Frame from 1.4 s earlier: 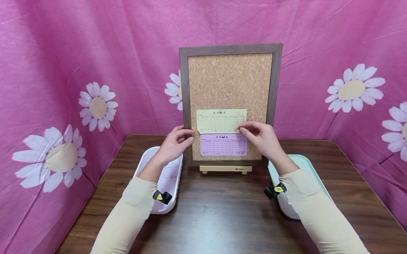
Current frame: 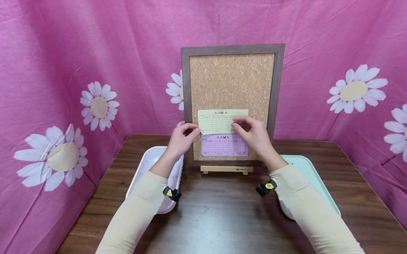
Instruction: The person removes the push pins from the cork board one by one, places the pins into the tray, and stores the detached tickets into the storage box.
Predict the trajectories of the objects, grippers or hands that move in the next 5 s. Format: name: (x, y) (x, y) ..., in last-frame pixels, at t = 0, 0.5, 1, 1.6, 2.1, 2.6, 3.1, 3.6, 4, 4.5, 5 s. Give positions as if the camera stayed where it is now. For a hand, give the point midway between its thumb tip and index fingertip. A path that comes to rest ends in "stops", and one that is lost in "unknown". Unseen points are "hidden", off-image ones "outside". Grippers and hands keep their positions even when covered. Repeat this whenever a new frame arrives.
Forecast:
left hand: (203, 129) (204, 125) (203, 124) stops
right hand: (238, 123) (234, 119) (232, 117) (229, 114) stops

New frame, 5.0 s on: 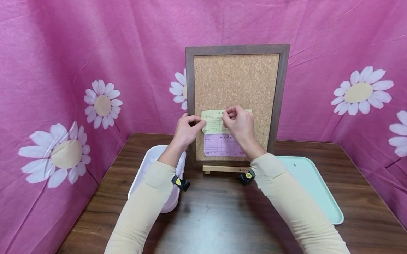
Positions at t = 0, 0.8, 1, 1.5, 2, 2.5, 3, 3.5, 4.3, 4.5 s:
yellow paper ticket: (223, 122) (223, 122) (223, 122) (223, 122) (225, 122) (224, 121) (221, 121) (217, 118) (210, 115) (208, 114)
small dark push pin: hidden hidden hidden hidden (228, 113) (231, 115) (235, 116) (237, 116) (244, 118) (247, 118)
left hand: (208, 121) (208, 121) (208, 121) (208, 121) (207, 120) (206, 120) (203, 119) (199, 118) (192, 115) (190, 115)
right hand: (231, 112) (230, 112) (231, 112) (231, 113) (233, 114) (235, 115) (240, 117) (241, 117) (250, 119) (252, 120)

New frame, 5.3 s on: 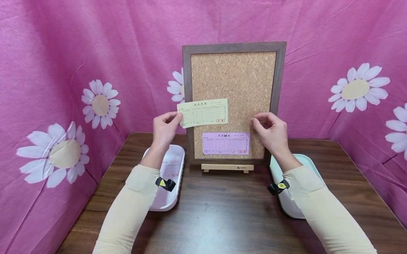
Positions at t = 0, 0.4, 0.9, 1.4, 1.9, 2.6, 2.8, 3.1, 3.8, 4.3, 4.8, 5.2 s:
yellow paper ticket: (203, 113) (200, 113) (197, 116) (192, 116) (189, 116) (184, 119) (182, 121) (178, 123) (170, 128) (166, 133) (163, 136) (160, 139)
small dark push pin: (253, 117) (259, 117) (265, 118) (271, 118) (275, 121) (278, 126) (280, 128) (282, 132) (287, 140) (290, 146) (292, 152) (292, 155)
left hand: (184, 113) (182, 113) (178, 114) (173, 115) (170, 115) (164, 117) (162, 119) (158, 121) (151, 125) (146, 130) (142, 133) (140, 136)
right hand: (259, 119) (265, 118) (271, 119) (279, 120) (283, 123) (287, 128) (289, 130) (290, 134) (295, 142) (299, 149) (301, 154) (302, 158)

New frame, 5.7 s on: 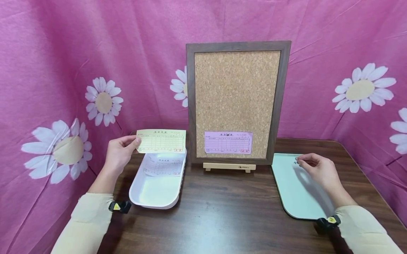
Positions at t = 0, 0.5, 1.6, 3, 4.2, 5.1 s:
yellow paper ticket: (162, 141) (159, 147) (159, 163) (163, 172) stops
small dark push pin: (296, 159) (298, 161) (299, 167) stops
left hand: (141, 138) (139, 143) (142, 157) (143, 158) (150, 150) (162, 148)
right hand: (306, 162) (307, 164) (306, 169) (305, 170) (308, 160) (300, 154)

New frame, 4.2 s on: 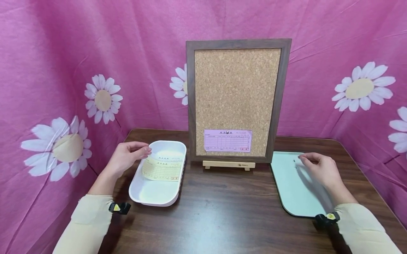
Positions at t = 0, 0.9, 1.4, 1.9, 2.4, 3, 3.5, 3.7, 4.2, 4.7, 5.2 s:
left hand: (150, 148) (161, 146) (169, 146) (170, 146) (174, 145) (176, 144) (180, 144) (181, 145) (184, 144) (187, 145) (192, 146)
right hand: (307, 158) (300, 152) (295, 150) (289, 149) (285, 148) (278, 146) (272, 145) (270, 145) (264, 143) (258, 144) (254, 144)

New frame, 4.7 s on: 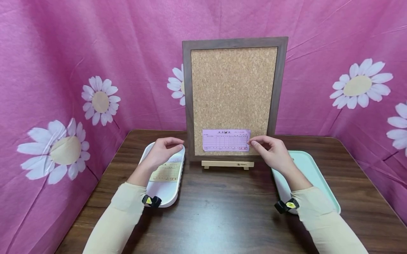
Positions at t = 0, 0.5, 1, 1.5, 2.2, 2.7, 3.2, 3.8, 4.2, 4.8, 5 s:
left hand: (186, 145) (190, 146) (195, 148) (199, 150) (204, 152) (206, 153) (206, 151) (206, 150) (207, 149) (208, 144) (208, 142)
right hand: (256, 143) (252, 143) (249, 143) (247, 143) (238, 142) (235, 143) (233, 142) (233, 141) (233, 138) (233, 135) (233, 134)

